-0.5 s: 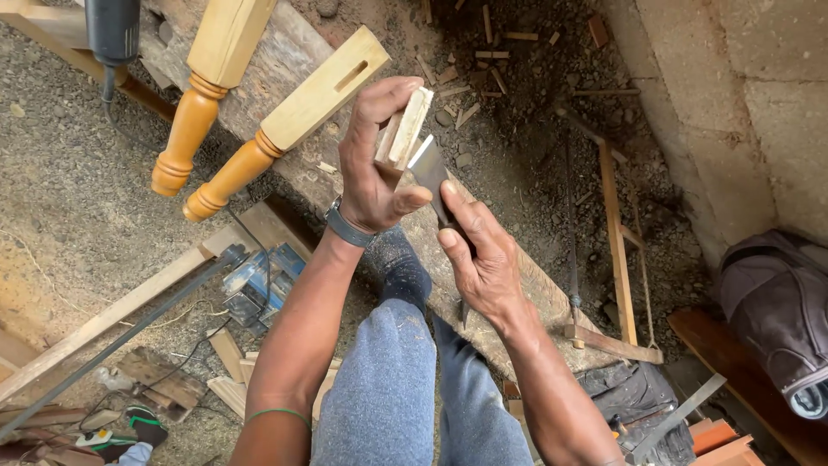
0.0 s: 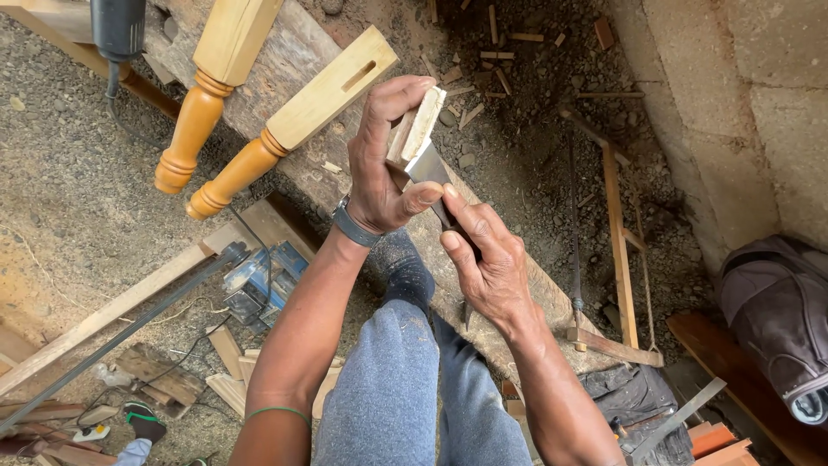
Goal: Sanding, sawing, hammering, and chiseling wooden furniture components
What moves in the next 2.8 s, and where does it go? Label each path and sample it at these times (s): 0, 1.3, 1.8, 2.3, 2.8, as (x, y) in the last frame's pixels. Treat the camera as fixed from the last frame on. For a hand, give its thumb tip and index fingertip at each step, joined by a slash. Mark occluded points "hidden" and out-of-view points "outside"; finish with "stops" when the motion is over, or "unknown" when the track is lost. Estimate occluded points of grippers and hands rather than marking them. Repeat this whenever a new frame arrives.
pale wooden piece with tenon: (417, 128) (397, 152) (403, 160) (393, 172) (381, 174)
wide metal chisel: (435, 183) (425, 181) (431, 183) (422, 175) (421, 160)
left hand: (429, 194)/(424, 87) (426, 193)/(395, 111) (427, 189)/(403, 122) (423, 180)/(393, 133) (406, 167)/(388, 132)
right hand: (447, 237)/(449, 193) (432, 236)/(435, 185) (434, 236)/(440, 184) (425, 232)/(432, 181) (426, 225)/(436, 173)

